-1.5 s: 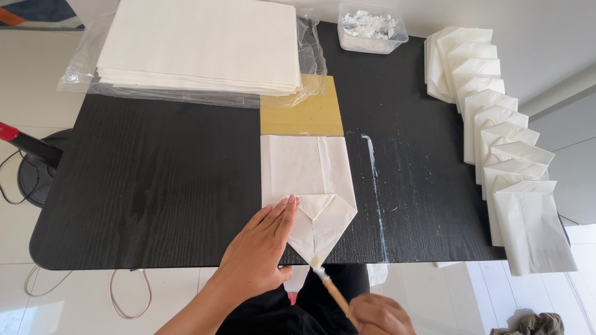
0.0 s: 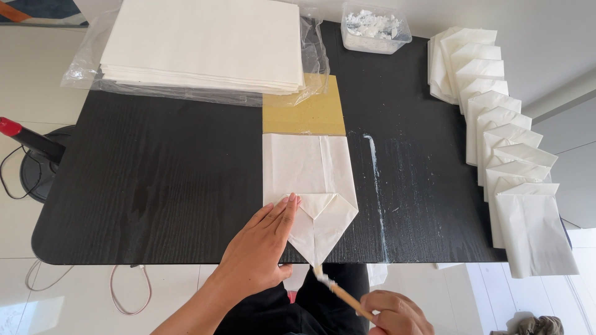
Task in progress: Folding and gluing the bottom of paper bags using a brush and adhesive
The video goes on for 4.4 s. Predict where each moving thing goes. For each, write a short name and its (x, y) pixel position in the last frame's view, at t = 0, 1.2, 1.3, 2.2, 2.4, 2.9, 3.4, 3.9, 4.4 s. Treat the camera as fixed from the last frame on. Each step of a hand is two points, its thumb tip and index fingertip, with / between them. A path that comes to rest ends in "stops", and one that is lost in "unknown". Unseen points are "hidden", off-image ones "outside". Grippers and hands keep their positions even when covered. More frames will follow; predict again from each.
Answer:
wooden glue brush: (365, 312) (466, 253) (448, 251) (448, 254) (439, 259) (434, 270) (444, 285) (408, 239) (453, 244)
right hand: (373, 320)/(378, 325) (445, 242)/(441, 241) (422, 242)/(418, 240) (423, 245)/(420, 247) (416, 252)/(412, 250) (409, 262)/(405, 261) (418, 275)/(413, 272) (387, 232)/(383, 231) (434, 235)/(430, 235)

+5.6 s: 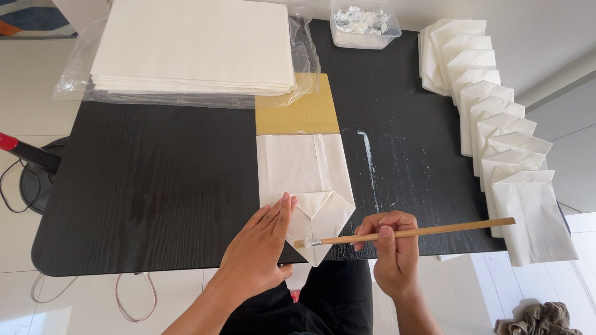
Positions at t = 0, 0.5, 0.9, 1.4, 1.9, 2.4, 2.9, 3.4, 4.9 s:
wooden glue brush: (406, 233) (427, 240) (451, 244) (457, 249) (451, 254) (477, 210) (447, 10) (414, 28) (415, 37)
left hand: (290, 264)/(295, 198) (290, 265)/(295, 198) (290, 265)/(295, 199) (290, 265)/(295, 199) (289, 264)/(296, 199) (306, 267)/(296, 199) (306, 227)/(291, 207) (293, 221)/(291, 208) (312, 253)/(292, 190)
right hand: (385, 228)/(380, 227) (408, 234)/(404, 233) (420, 236)/(418, 237) (423, 242)/(420, 241) (417, 248)/(414, 246) (461, 211)/(463, 206) (422, 21)/(420, 21) (392, 33)/(411, 23) (317, 253)/(315, 217)

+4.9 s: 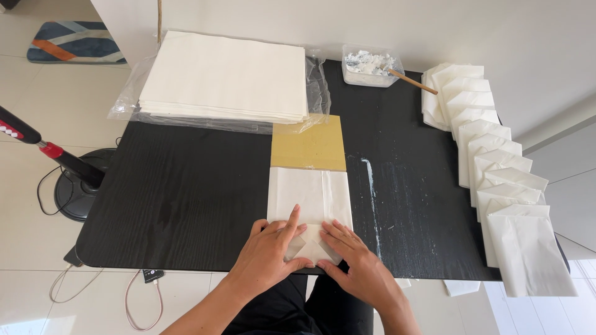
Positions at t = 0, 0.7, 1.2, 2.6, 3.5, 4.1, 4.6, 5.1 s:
white paper bag: (310, 217) (310, 209) (306, 235) (312, 280) (292, 245) (291, 249) (279, 224) (274, 243)
yellow cardboard template: (308, 151) (308, 151) (309, 167) (311, 220) (370, 230) (360, 233) (355, 211) (348, 224)
left hand: (314, 266)/(300, 207) (315, 244)/(313, 219) (306, 289)/(306, 270) (289, 290)/(297, 297) (307, 274)/(299, 274) (293, 262)/(272, 286) (286, 259)/(276, 259) (287, 261)/(271, 284)
right hand: (319, 265)/(318, 232) (316, 243)/(318, 220) (327, 250)/(322, 229) (315, 203)/(329, 173) (430, 210)/(452, 238) (416, 205)/(432, 231) (408, 191)/(411, 213) (402, 196)/(413, 220)

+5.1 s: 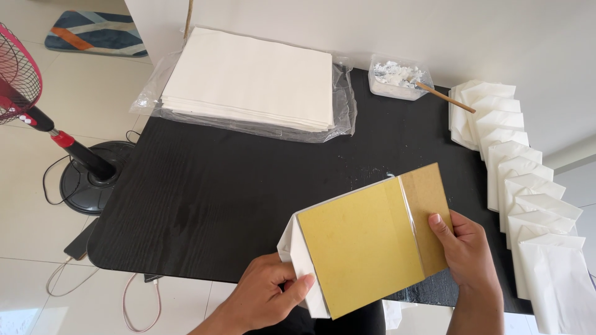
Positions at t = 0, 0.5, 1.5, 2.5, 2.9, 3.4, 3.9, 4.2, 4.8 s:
white paper bag: (298, 256) (289, 278) (247, 264) (563, 288) (555, 275) (558, 268) stops
yellow cardboard template: (372, 240) (358, 246) (341, 218) (346, 205) (346, 205) (346, 205) (339, 217) (338, 219) (325, 247)
left hand: (311, 277)/(290, 300) (303, 300)/(276, 316) (194, 285)/(199, 285) (410, 270)/(402, 260) (369, 254)/(364, 252) (344, 251)/(341, 247) (313, 261)/(294, 209) (316, 265)/(289, 216) (320, 258)/(305, 210)
right hand: (432, 215)/(442, 241) (418, 212)/(426, 234) (349, 165)/(352, 158) outside (581, 291)/outside (587, 284)/outside (497, 272)/(524, 270) (346, 262)/(364, 243) (336, 262)/(351, 235)

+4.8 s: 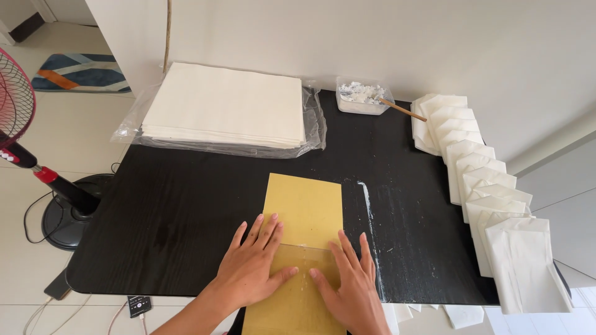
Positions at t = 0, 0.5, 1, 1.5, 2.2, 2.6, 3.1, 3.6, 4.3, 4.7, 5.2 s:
yellow cardboard template: (300, 256) (299, 207) (304, 187) (299, 178) stops
left hand: (297, 268)/(281, 224) (298, 200)/(282, 167) (292, 184)/(278, 146) (270, 148)/(270, 127) (259, 138)/(266, 131) (264, 130)/(256, 140) (264, 145)/(266, 127) (303, 149)/(296, 131) (299, 142)/(295, 140) (298, 129)/(295, 136) (292, 119)/(289, 125)
right hand: (312, 270)/(326, 244) (358, 230)/(358, 202) (372, 119)/(376, 110) (377, 118)/(379, 111) (376, 121)/(376, 112) (373, 125)/(374, 117) (376, 128)/(376, 119) (353, 136)/(354, 130) (320, 172)/(324, 160) (315, 179)/(321, 166) (316, 179)/(321, 165)

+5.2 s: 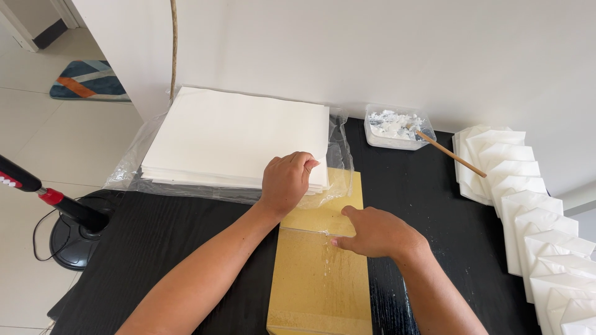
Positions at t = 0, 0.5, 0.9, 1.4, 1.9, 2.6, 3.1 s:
white paper sheet: (242, 136) (241, 135) (242, 135) (267, 168) (286, 203) (308, 220) (256, 293)
left hand: (313, 161)/(309, 166) (319, 168)/(309, 174) (319, 161)/(308, 169) (369, 204)/(358, 200) (386, 239)/(366, 220) (342, 215)/(323, 179) (251, 320)/(236, 261)
right hand: (340, 238)/(345, 215) (337, 235)/(346, 214) (343, 229)/(348, 206) (368, 200)/(362, 171) (395, 201)/(368, 192) (393, 215)/(376, 206) (367, 285)/(355, 265)

